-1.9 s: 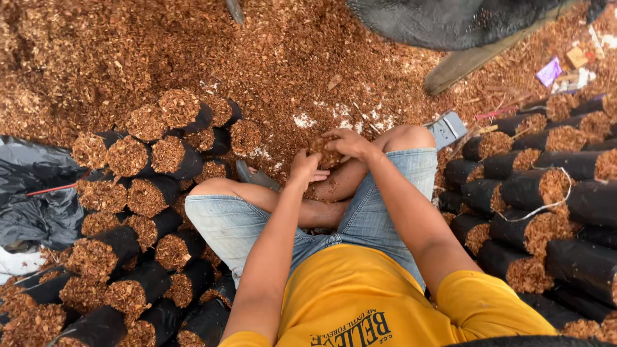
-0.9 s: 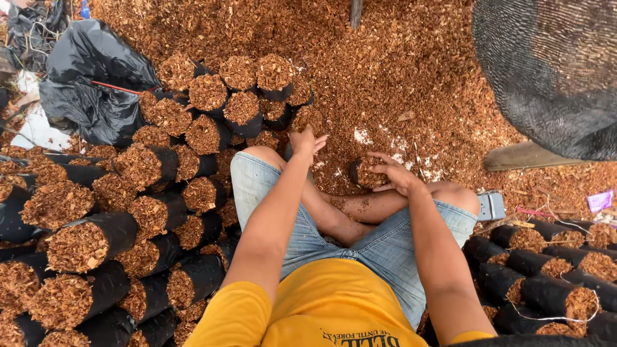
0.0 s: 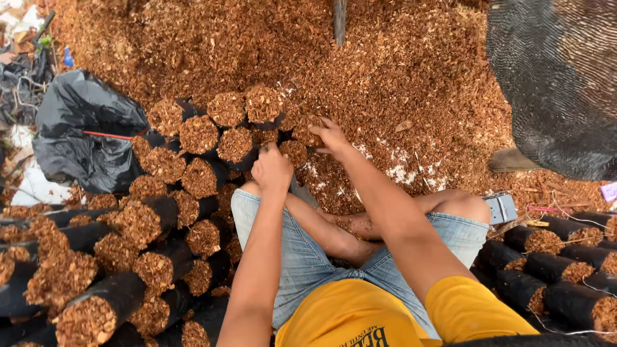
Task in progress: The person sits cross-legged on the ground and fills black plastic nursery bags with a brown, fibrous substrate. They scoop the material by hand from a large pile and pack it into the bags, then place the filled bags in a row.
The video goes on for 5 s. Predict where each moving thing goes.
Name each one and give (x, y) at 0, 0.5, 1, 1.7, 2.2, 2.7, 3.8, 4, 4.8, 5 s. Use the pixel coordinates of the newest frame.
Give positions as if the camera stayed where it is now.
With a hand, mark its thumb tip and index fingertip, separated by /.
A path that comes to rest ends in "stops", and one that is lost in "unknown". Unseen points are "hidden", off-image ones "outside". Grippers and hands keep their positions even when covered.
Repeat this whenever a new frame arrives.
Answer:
left hand: (285, 156)/(273, 149) (284, 173)/(284, 166) (284, 172)/(284, 166) (283, 178)/(282, 172) (281, 177)/(278, 170) (281, 177)/(279, 169) (283, 179)/(278, 167) stops
right hand: (307, 127)/(319, 120) (345, 140)/(352, 117) (414, 161)/(422, 152) (476, 217)/(474, 212) (493, 221)/(487, 222) (507, 235)/(501, 228) (481, 227)/(481, 222) (480, 228)/(472, 227) (479, 218)/(485, 221) (487, 223)/(485, 220)

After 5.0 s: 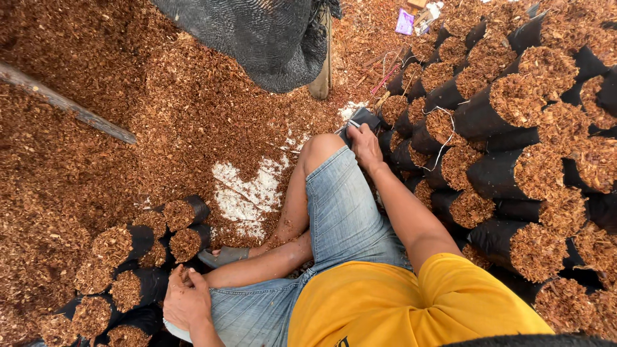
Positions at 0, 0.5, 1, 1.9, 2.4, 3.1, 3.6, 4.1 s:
black plastic nursery bag: (361, 122) (364, 127) (363, 127) (265, 210) (266, 230) (253, 211) (255, 219) (250, 209)
left hand: (190, 272)/(179, 267) (191, 269)/(180, 265) (191, 270)/(181, 266) (259, 220)/(254, 223) (260, 235)/(262, 238) (244, 218)/(241, 216) (252, 221)/(256, 213) (241, 221)/(234, 208)
right hand: (353, 137)/(351, 136) (363, 137)/(349, 131) (367, 139)/(349, 127) (287, 168)/(284, 158) (275, 223)/(271, 218) (265, 209)/(256, 207) (259, 224)/(257, 223) (266, 220)/(266, 218)

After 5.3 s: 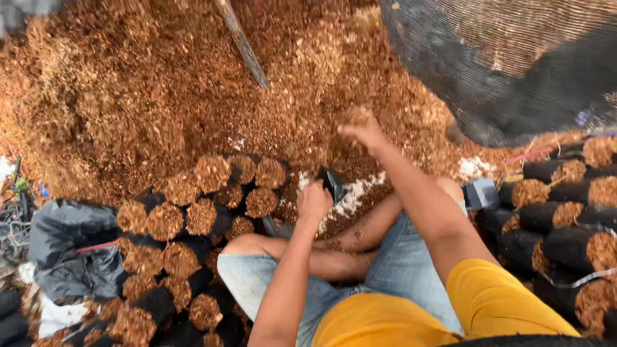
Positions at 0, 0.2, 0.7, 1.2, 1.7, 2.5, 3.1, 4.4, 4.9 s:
black plastic nursery bag: (332, 184) (337, 187) (332, 205) (332, 199) (338, 205) (333, 206) (328, 208) (328, 209) (320, 214)
left hand: (327, 190)/(324, 188) (332, 192)/(328, 187) (329, 208)/(325, 198) (331, 229)/(325, 195) (339, 211)/(336, 202) (333, 224)/(334, 199) (329, 215)/(331, 204) (319, 218)/(315, 199) (318, 223)/(320, 218)
right hand: (329, 130)/(357, 110) (359, 125)/(348, 129) (347, 164)/(334, 159) (339, 215)/(339, 211) (344, 165)/(344, 155) (326, 185)/(325, 162) (344, 208)/(342, 206) (325, 189)/(319, 171) (333, 216)/(333, 211)

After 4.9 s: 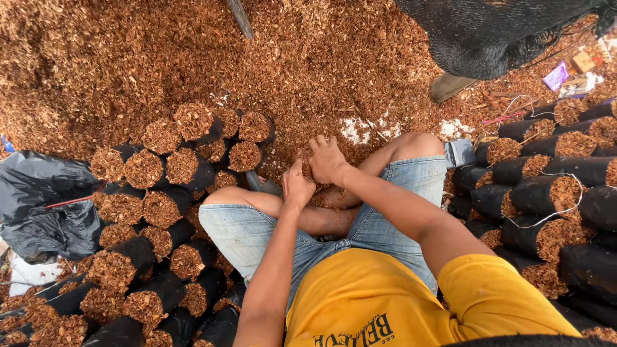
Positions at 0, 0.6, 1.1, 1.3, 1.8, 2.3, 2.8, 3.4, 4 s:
black plastic nursery bag: (307, 166) (309, 165) (305, 163) (309, 162) (322, 169) (319, 163) (324, 167) (319, 163) (322, 171)
left hand: (304, 175)/(307, 171) (309, 180)/(296, 161) (301, 173)/(292, 151) (306, 176)/(298, 165) (318, 167)/(308, 160) (309, 177)/(305, 167) (311, 158)/(299, 153) (311, 171)/(306, 164) (313, 178)/(313, 180)
right hand: (319, 167)/(320, 163) (345, 161)/(337, 155) (309, 162)/(311, 138) (317, 162)/(312, 149) (345, 161)/(326, 145) (318, 164)/(316, 149) (337, 148)/(337, 139) (318, 159)/(322, 138) (329, 163)/(324, 149)

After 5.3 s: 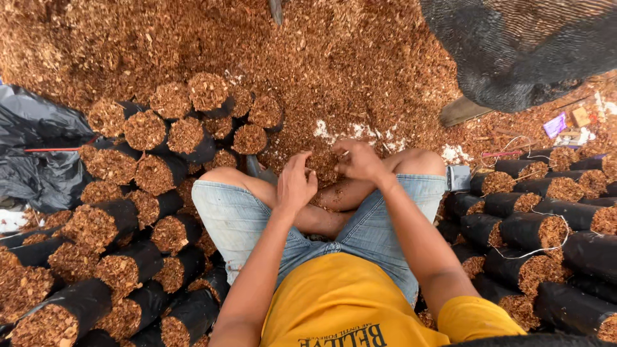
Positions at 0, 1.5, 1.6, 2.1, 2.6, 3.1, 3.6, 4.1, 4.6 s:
black plastic nursery bag: (323, 166) (317, 163) (320, 165) (287, 145) (229, 122) stops
left hand: (311, 175)/(310, 153) (309, 172)/(295, 152) (316, 171)/(303, 156) (269, 155)/(273, 142) (219, 130)/(199, 117) (245, 157)/(239, 153) (251, 153)/(248, 148) (253, 154)/(248, 154) (248, 157)/(244, 155)
right hand: (337, 167)/(332, 149) (322, 163)/(333, 142) (315, 166)/(324, 152) (336, 139)/(331, 140) (328, 152)/(332, 145) (288, 138)/(285, 109) (364, 136)/(364, 120) (434, 177)/(436, 174) (434, 177)/(445, 189)

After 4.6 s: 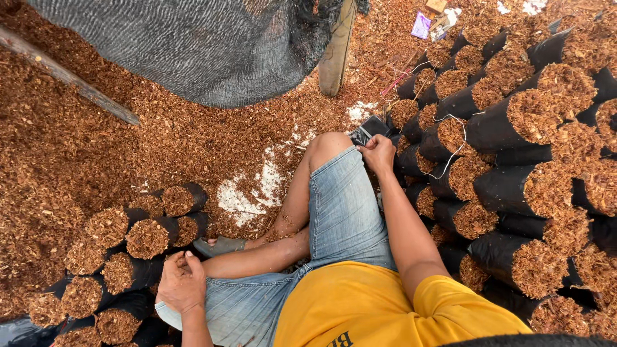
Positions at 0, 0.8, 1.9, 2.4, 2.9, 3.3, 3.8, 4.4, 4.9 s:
black plastic nursery bag: (370, 131) (370, 129) (374, 124) (373, 124) (363, 130) (285, 181) (255, 220) (248, 213) (252, 213)
left hand: (185, 253)/(181, 254) (187, 250)/(182, 251) (197, 240)/(190, 242) (188, 245)/(185, 243) (191, 248)/(185, 244) (260, 216)/(237, 197) (261, 210)/(260, 218) (261, 212)/(250, 211) (258, 219)/(253, 209)
right hand: (355, 146)/(370, 150) (363, 139)/(363, 140) (362, 142)/(361, 143) (366, 139)/(373, 139) (379, 126)/(369, 116) (291, 184)/(288, 175) (253, 225)/(253, 213) (258, 213)/(262, 218) (262, 215)/(260, 211)

